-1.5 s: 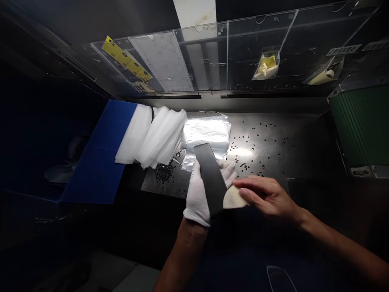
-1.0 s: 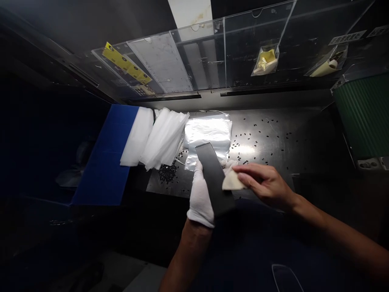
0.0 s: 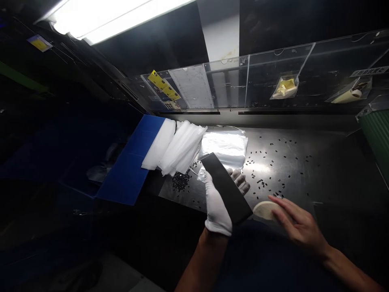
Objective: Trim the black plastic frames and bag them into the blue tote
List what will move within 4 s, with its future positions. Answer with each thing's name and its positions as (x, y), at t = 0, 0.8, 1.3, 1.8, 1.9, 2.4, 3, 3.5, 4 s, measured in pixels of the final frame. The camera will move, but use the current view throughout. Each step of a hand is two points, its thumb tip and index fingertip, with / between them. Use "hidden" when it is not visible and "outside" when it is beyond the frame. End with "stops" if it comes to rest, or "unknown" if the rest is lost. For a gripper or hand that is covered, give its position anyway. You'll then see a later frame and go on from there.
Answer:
large black plastic frame: (226, 188) (231, 199) (224, 179) (223, 199) (223, 200) (227, 208) (218, 188) (230, 191) (228, 190)
left hand: (209, 170)/(230, 170) (214, 190)/(245, 189) (245, 217)/(239, 197) (188, 184)/(221, 176) (187, 180)/(217, 172) (190, 173)/(217, 169) (217, 203)/(230, 193) (243, 220)/(260, 204) (225, 205)/(246, 204)
right hand: (275, 211)/(269, 197) (258, 190)/(260, 188) (227, 206)/(232, 173) (235, 231)/(234, 192) (237, 233)/(235, 195) (247, 254)/(245, 202) (243, 227)/(240, 180) (251, 219)/(240, 179) (253, 213)/(243, 178)

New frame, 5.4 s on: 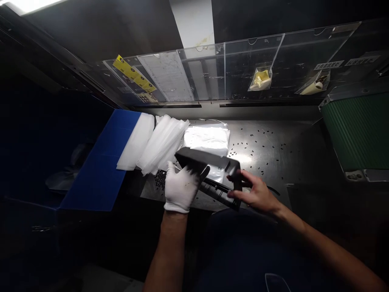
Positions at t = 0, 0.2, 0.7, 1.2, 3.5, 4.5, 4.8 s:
large black plastic frame: (210, 175) (223, 166) (222, 193) (222, 184) (225, 177) (219, 177) (216, 178)
left hand: (175, 158)/(197, 154) (171, 160)/(192, 157) (174, 163)/(191, 162) (179, 165)/(191, 163) (209, 169)/(239, 170) (201, 169)/(233, 170) (198, 170)/(230, 169)
right hand: (231, 193)/(229, 174) (247, 164)/(242, 163) (258, 163)/(245, 175) (257, 160)/(245, 170) (252, 166)/(242, 170) (250, 180)/(245, 178) (249, 178)/(243, 174)

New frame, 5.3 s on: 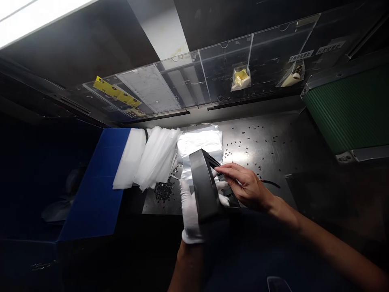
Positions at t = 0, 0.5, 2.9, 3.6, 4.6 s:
large black plastic frame: (208, 185) (211, 191) (221, 182) (228, 185) (241, 193)
left hand: (185, 179)/(218, 170) (183, 186)/(203, 176) (199, 186)/(197, 184) (190, 179)/(210, 178) (226, 196)/(226, 198)
right hand: (227, 177)/(213, 170) (235, 176)/(229, 165) (258, 172)/(249, 175) (267, 177)/(264, 186) (277, 185)/(275, 195)

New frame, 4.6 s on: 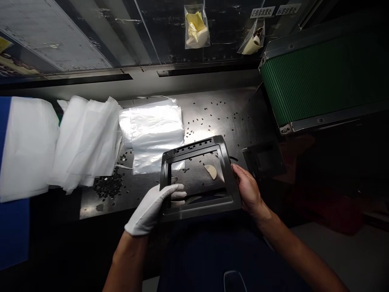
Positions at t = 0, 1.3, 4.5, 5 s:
large black plastic frame: (198, 178) (183, 190) (335, 188) (319, 177)
small black plastic frame: (264, 161) (264, 161) (275, 148) (271, 148)
left hand: (180, 185)/(182, 185) (160, 194)/(164, 191) (258, 154)/(254, 155) (256, 154)/(252, 154)
right hand: (232, 165)/(230, 175) (221, 170)/(213, 181) (336, 212)/(339, 194) (329, 202)/(313, 183)

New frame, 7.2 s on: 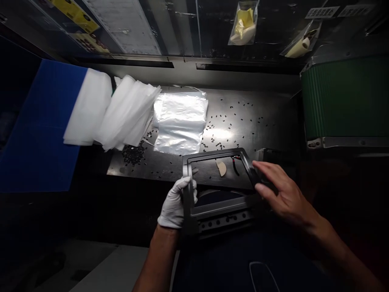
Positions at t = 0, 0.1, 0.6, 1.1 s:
large black plastic frame: (220, 191) (222, 191) (221, 181) (223, 178)
left hand: (190, 178)/(196, 173) (190, 179)/(197, 171) (187, 175)/(184, 181) (189, 171)/(189, 173)
right hand: (258, 186)/(252, 164) (274, 174)/(267, 162) (267, 182)/(257, 172) (271, 183)/(259, 171)

